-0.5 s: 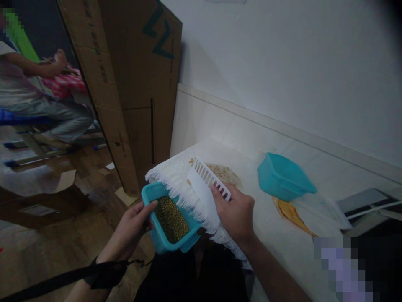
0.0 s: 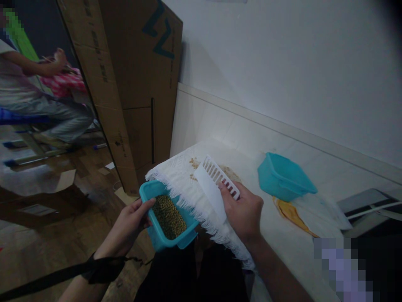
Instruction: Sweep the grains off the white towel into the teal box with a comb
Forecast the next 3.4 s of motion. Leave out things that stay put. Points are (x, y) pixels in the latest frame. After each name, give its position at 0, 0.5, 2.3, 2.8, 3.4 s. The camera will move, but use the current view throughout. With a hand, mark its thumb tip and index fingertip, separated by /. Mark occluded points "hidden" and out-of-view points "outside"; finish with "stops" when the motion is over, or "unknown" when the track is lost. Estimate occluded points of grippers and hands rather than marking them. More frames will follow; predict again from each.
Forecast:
right hand: (222, 183)/(219, 185) (213, 177)/(210, 180) (225, 183)/(222, 184) (221, 184)/(218, 187) (207, 191)/(202, 192)

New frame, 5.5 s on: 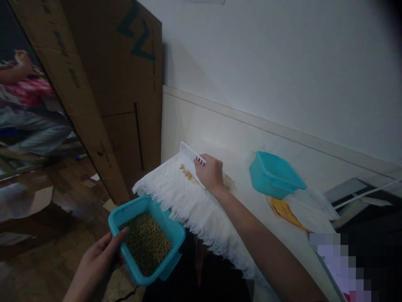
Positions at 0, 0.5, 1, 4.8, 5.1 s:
right hand: (197, 160)/(194, 162) (195, 167)/(190, 163) (192, 166)/(186, 162) (202, 176)/(197, 171) (200, 176)/(195, 172)

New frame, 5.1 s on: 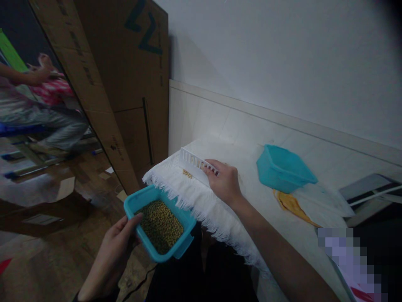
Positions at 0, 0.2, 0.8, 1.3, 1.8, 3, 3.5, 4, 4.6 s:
left hand: (146, 214)/(143, 221) (145, 213)/(145, 217) (144, 212)/(144, 220) (146, 213)/(147, 223) (145, 212)/(146, 221) (141, 204)/(142, 212) (141, 203)/(140, 210) unknown
right hand: (205, 167)/(200, 163) (203, 168)/(197, 165) (201, 171)/(195, 167) (211, 178)/(204, 172) (217, 186)/(209, 182) (199, 175)/(192, 171) (191, 181)/(183, 176) (205, 168)/(200, 163) (206, 168)/(200, 163)

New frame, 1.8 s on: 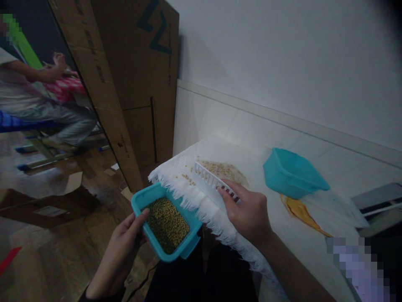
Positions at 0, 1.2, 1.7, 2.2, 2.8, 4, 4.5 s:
left hand: (151, 210)/(151, 219) (147, 202)/(147, 210) (147, 201)/(146, 208) unknown
right hand: (225, 188)/(216, 183) (206, 176)/(199, 171) (198, 181)/(190, 176) (212, 169)/(206, 164) (213, 169)/(207, 164) (206, 171)/(198, 166) (204, 174)/(198, 170)

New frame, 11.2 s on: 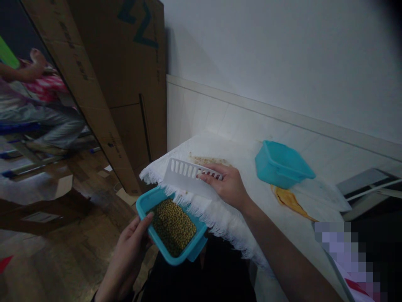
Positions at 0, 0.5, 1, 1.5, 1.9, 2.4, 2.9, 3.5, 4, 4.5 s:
right hand: (200, 177)/(196, 171) (253, 145)/(256, 140) (243, 151)/(243, 147) (243, 156)/(243, 153) (246, 166)/(246, 162) (242, 172)/(241, 169) (241, 177)/(240, 172) (242, 180)/(239, 175) (228, 173)/(226, 168) (227, 175)/(225, 170)

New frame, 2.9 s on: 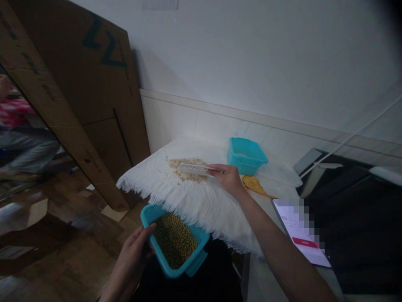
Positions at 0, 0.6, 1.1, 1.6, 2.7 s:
left hand: (159, 222)/(156, 233) (158, 223)/(158, 228) (156, 222)/(155, 231) (153, 221)/(151, 230) (143, 219)/(142, 226)
right hand: (206, 172)/(205, 168) (206, 174)/(204, 170) (196, 170)/(193, 166) (194, 172)/(192, 168) (193, 179)/(188, 175)

